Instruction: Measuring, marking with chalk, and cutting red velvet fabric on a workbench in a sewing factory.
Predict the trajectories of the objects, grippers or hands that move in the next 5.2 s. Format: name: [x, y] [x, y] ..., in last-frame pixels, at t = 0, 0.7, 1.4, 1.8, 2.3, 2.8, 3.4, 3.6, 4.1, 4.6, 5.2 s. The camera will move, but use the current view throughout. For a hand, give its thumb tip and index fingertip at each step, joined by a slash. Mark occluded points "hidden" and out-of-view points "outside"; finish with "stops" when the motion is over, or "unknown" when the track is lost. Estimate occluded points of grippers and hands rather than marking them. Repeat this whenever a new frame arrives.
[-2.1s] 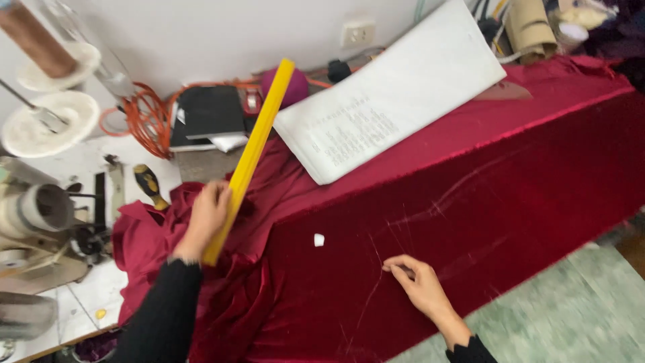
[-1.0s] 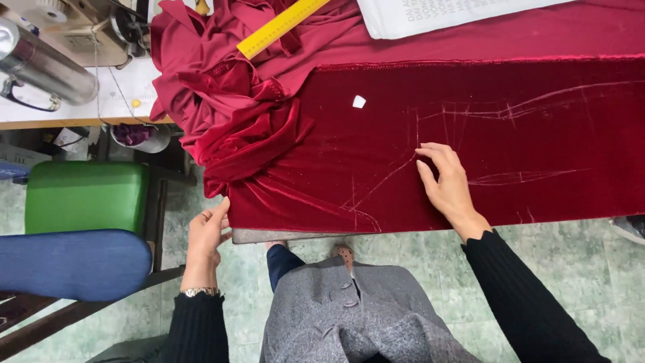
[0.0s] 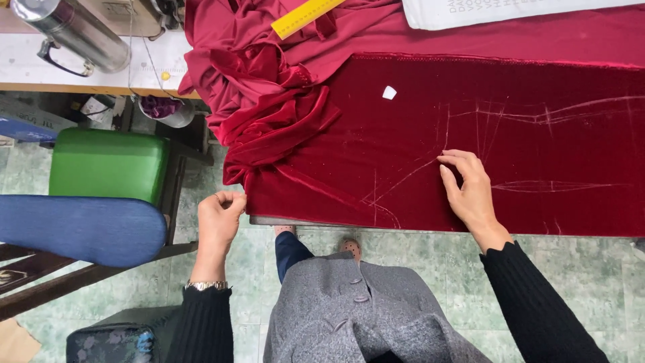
red velvet fabric: [418, 121] [417, 122] [422, 120] [424, 126] [427, 128] [423, 130] [428, 128] [426, 126] [437, 115] [425, 122] [436, 107]
left hand: [245, 200]/[247, 200] [246, 210]/[245, 210] [201, 121]/[232, 145] [206, 134]/[204, 133] [321, 156]/[302, 141] [260, 165]/[223, 128] [268, 131]/[239, 132] [320, 152]/[293, 130] [327, 101]/[330, 92] [351, 83]/[367, 67] [402, 118]/[412, 82]
right hand: [443, 167]/[439, 159] [438, 168]/[434, 160] [441, 170]/[435, 162] [446, 169]/[439, 161] [447, 172]/[441, 166] [440, 175]/[433, 168] [427, 176]/[421, 169] [430, 177]/[423, 170] [443, 163]/[435, 155] [437, 168]/[435, 158] [448, 165]/[454, 142]

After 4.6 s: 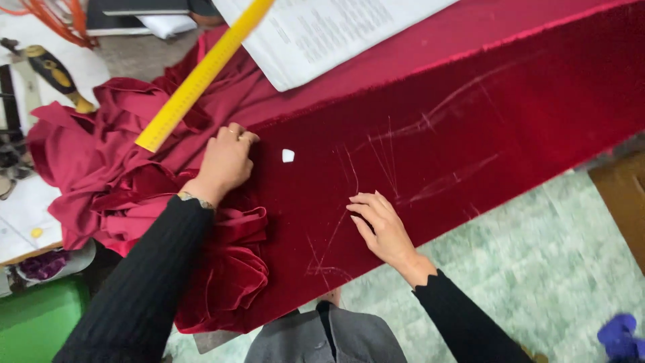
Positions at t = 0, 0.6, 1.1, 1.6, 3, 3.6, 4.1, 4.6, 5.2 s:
red velvet fabric: [328, 171] [328, 168] [327, 177] [333, 190] [333, 188] [331, 185] [333, 178] [333, 178] [337, 172]
left hand: [245, 161]/[254, 141] [302, 188]/[295, 155] [333, 230]/[307, 197] [326, 270]/[324, 254] [310, 290]/[304, 294] [311, 299]/[309, 297] [313, 302]/[309, 296] [269, 193]/[267, 189] [249, 142]/[233, 120]
right hand: [354, 218]/[348, 209] [361, 211]/[358, 188] [350, 212]/[350, 183] [367, 255]/[361, 241] [374, 267]/[374, 266] [374, 270]/[373, 266] [376, 263]/[373, 260] [330, 155]/[325, 149] [305, 117]/[300, 102]

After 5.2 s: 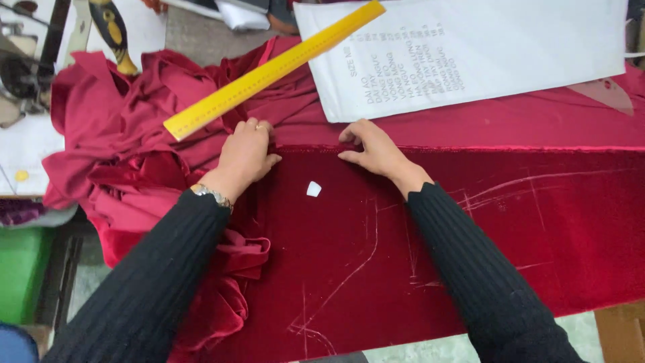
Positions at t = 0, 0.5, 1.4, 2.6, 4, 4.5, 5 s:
red velvet fabric: [353, 222] [346, 220] [345, 196] [349, 186] [346, 210] [346, 210] [338, 212]
left hand: [275, 161]/[267, 133] [178, 310]/[178, 304] outside [272, 360]/[261, 362] [332, 306]/[301, 273] [293, 194]/[290, 190] [249, 162]/[233, 156]
right hand: [343, 157]/[343, 140] [317, 156]/[320, 146] [315, 148]/[321, 143] [316, 140]/[322, 135] [327, 209]/[304, 182] [386, 171]/[383, 142] [385, 178]/[387, 150]

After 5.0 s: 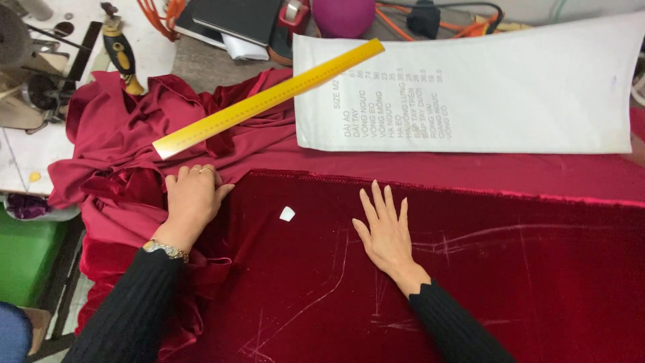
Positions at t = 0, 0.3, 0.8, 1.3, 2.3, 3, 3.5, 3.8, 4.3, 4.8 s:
red velvet fabric: [322, 242] [325, 251] [326, 251] [326, 251] [326, 251] [316, 257] [315, 253] [315, 256] stops
left hand: [228, 190]/[214, 184] [222, 186]/[207, 171] [274, 265]/[262, 212] [289, 250]/[280, 206] [227, 342]/[239, 327] outside outside outside outside outside
right hand: [355, 220]/[361, 192] [373, 210]/[377, 182] [409, 219]/[419, 192] [415, 232]/[424, 205] [387, 277]/[384, 254] outside outside outside outside outside

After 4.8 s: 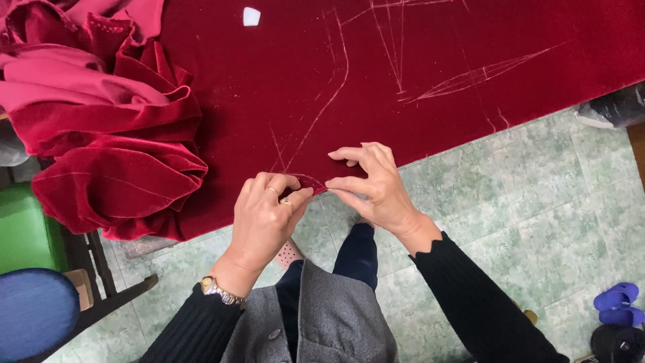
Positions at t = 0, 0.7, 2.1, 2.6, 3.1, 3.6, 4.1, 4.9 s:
red velvet fabric: [307, 79] [308, 81] [312, 56] [312, 56] [312, 56] [312, 56] [320, 68] [313, 54]
white tailor's chalk: [251, 17] [251, 17] [251, 17] [249, 12] [252, 32] outside hidden hidden
left hand: [305, 195]/[308, 193] [289, 204]/[295, 189] [245, 203]/[246, 189] [242, 5]/[230, 0] [251, 22]/outside outside outside outside
right hand: [329, 187]/[329, 186] [330, 189]/[328, 185] [346, 172]/[340, 166] [344, 33]/[335, 32] [403, 7]/[390, 9] [426, 58]/[413, 58] [402, 172]/[394, 171] [346, 205]/[329, 203]

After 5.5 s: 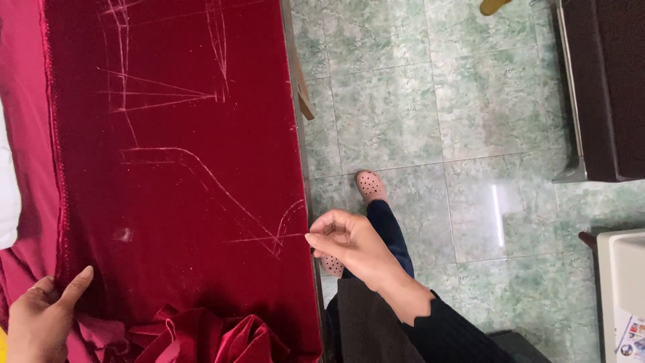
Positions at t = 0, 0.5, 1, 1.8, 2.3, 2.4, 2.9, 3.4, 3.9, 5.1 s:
red velvet fabric: [166, 187] [163, 188] [159, 187] [159, 187] [161, 187] [162, 187] [161, 188] [162, 187] [162, 187] [190, 188]
left hand: [91, 270]/[80, 295] [262, 254]/[251, 250] [257, 253]/[255, 256] [255, 253]/[255, 255] [261, 255]/[259, 257] [261, 256]/[259, 256] [264, 255]/[262, 255] [261, 256]/[261, 255] [265, 254]/[263, 253] [93, 254]/[75, 261]

